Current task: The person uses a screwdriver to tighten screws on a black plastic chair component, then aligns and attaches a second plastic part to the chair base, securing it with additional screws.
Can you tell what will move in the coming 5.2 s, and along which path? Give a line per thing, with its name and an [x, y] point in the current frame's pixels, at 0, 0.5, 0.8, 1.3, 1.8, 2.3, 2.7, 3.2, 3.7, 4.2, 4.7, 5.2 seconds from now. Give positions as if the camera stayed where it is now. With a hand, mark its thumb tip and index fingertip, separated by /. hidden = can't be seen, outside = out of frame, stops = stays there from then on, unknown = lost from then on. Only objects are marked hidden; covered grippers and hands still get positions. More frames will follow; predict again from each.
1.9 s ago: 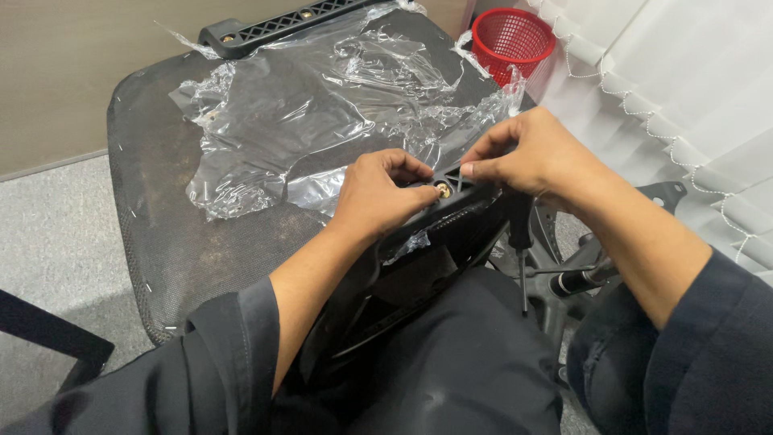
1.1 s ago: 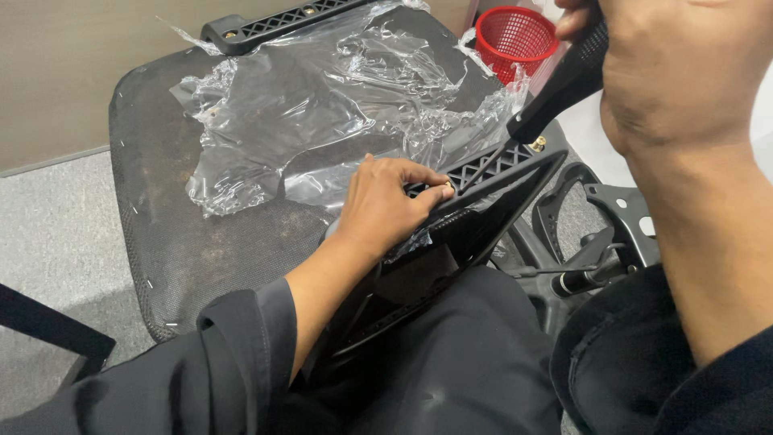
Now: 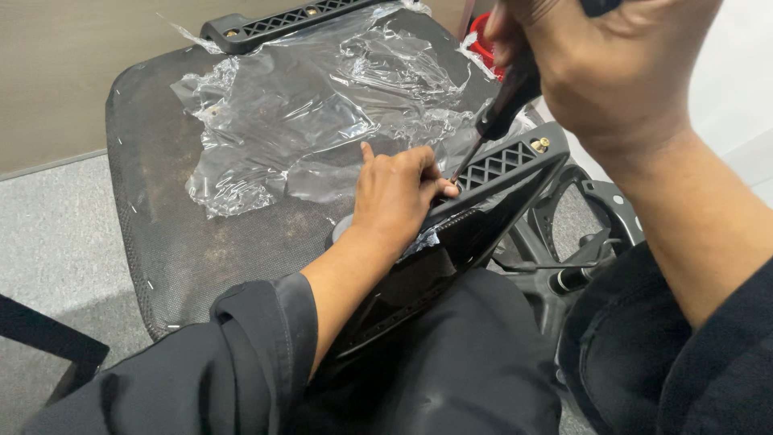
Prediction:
black-handled screwdriver: [507, 103] [496, 103] [512, 103] [505, 96] [486, 92] [499, 103] [500, 86] [493, 77] [501, 76] [509, 83] [506, 90] [502, 67]
left hand: [445, 179]/[434, 181] [455, 184]/[444, 183] [457, 188]/[451, 171] [457, 187]/[460, 167] [464, 177]/[471, 170] [470, 183]/[471, 168] [446, 164]/[465, 160] [456, 167]/[462, 157] [447, 160]/[466, 156] [465, 171]/[454, 162] [457, 166]/[460, 160] [455, 167]/[454, 166]
right hand: outside/[510, 25] [486, 26]/[489, 94] [506, 10]/[520, 61] [474, 53]/[505, 94] outside/[495, 45] outside [490, 15]/[471, 26] [451, 69]/[519, 25] [520, 56]/[494, 31] [512, 52]/[548, 21] [499, 69]/[522, 37] [508, 66]/[484, 22]

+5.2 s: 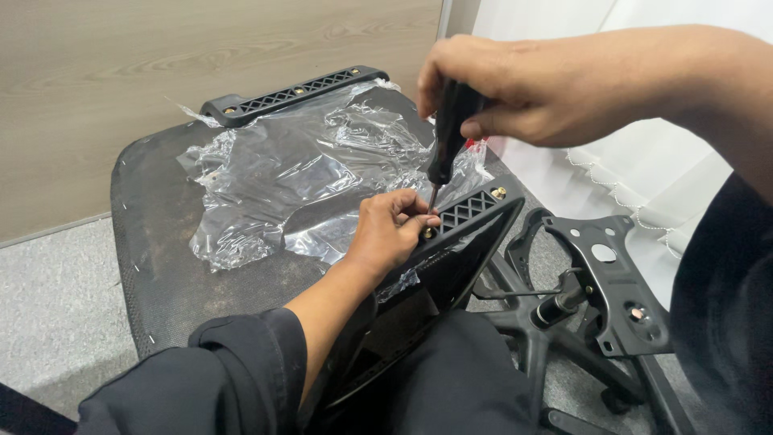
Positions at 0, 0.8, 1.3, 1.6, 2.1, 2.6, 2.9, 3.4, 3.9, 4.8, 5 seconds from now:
right hand: [450, 144]/[426, 110] [451, 128]/[436, 117] [420, 133]/[421, 105] [436, 115]/[481, 103] [431, 122]/[429, 97] [443, 118]/[424, 99] [442, 118]/[466, 109] [437, 130]/[437, 102] [427, 136]/[415, 96] [420, 104]/[432, 91] [417, 94]/[488, 92]

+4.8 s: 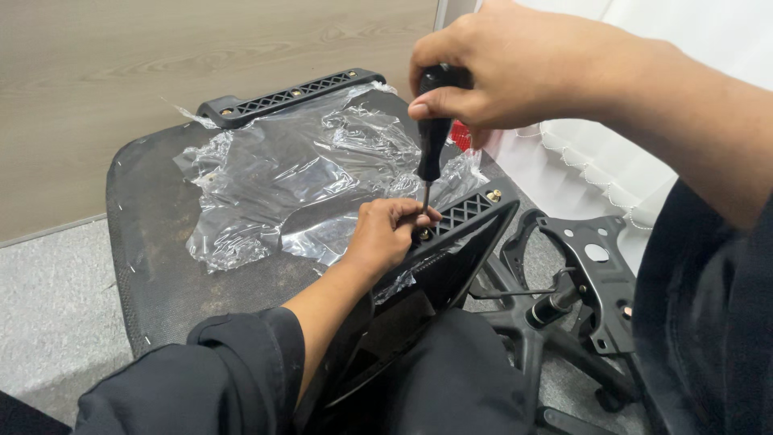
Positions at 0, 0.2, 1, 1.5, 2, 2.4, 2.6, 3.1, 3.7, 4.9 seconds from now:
black-handled screwdriver: [434, 141] [448, 145] [450, 143] [438, 138] [445, 144] [440, 145] [448, 146] [446, 143] [450, 138] [442, 148]
right hand: [420, 107]/[432, 96] [417, 98]/[486, 98] [436, 104]/[479, 86] [445, 116]/[433, 92] [428, 118]/[432, 96] [428, 107]/[468, 100] [429, 119]/[485, 97] [451, 115]/[459, 99] [476, 129]/[443, 102] [414, 119]/[476, 98]

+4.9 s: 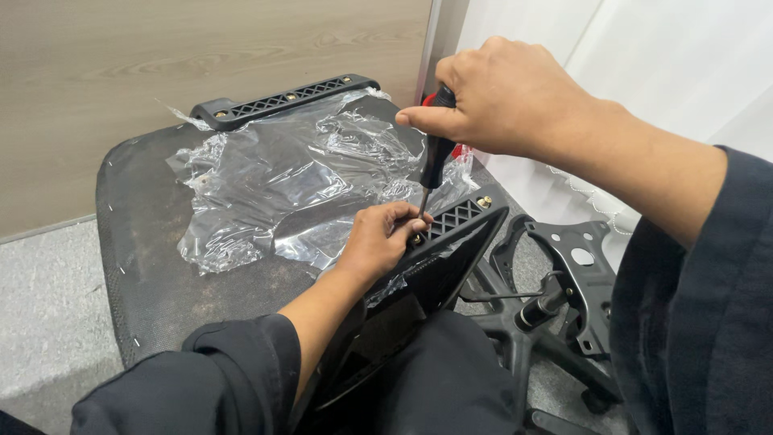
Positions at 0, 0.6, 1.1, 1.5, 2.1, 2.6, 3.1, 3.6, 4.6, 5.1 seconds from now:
black-handled screwdriver: [436, 155] [429, 148] [440, 155] [430, 148] [434, 151] [442, 160] [435, 154] [447, 158] [432, 162] [442, 175]
left hand: [419, 224]/[425, 220] [421, 225]/[423, 221] [421, 224]/[420, 218] [417, 218]/[417, 217] [408, 219]/[421, 218] [410, 221]/[423, 216] [413, 220]/[420, 216] [406, 222]/[422, 220] [416, 224]/[411, 222] [398, 201]/[413, 199]
right hand: [408, 126]/[470, 106] [444, 125]/[416, 107] [407, 125]/[466, 98] [448, 133]/[417, 114] [415, 128]/[459, 107] [429, 132]/[440, 126] [454, 155]/[420, 126] [435, 130]/[466, 123] [423, 173]/[430, 139] [458, 182]/[461, 156]

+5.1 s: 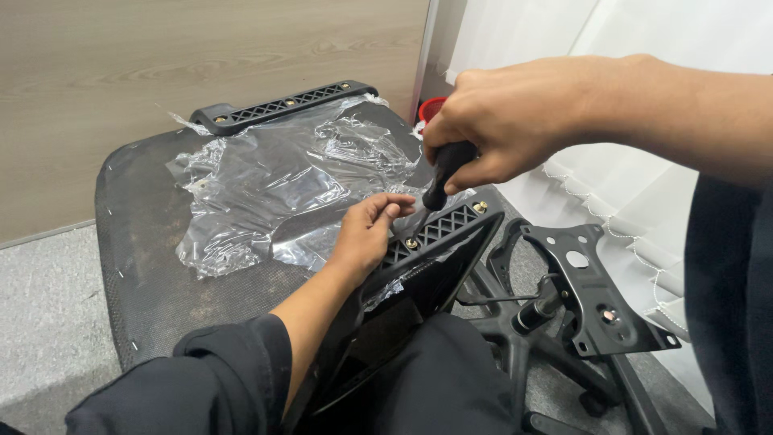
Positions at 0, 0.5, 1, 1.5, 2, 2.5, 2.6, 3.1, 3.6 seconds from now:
black-handled screwdriver: [442, 181] [452, 189] [499, 218] [486, 241] [446, 245] [449, 228] [459, 230] [408, 233] [392, 239]
left hand: [399, 207]/[415, 205] [391, 200]/[407, 199] [390, 195]/[405, 197] [377, 202]/[386, 202] [367, 193]/[384, 199] [390, 202]/[389, 224] [386, 201]/[389, 222] [421, 228]/[403, 254] [404, 225]/[392, 253]
right hand: [457, 188]/[460, 162] [454, 176]/[512, 174] [524, 193]/[542, 235] [508, 250]/[479, 265] [440, 243]/[437, 251] [439, 243]/[429, 229] [448, 250]/[437, 228] [381, 288]/[380, 254] [495, 228]/[452, 319]

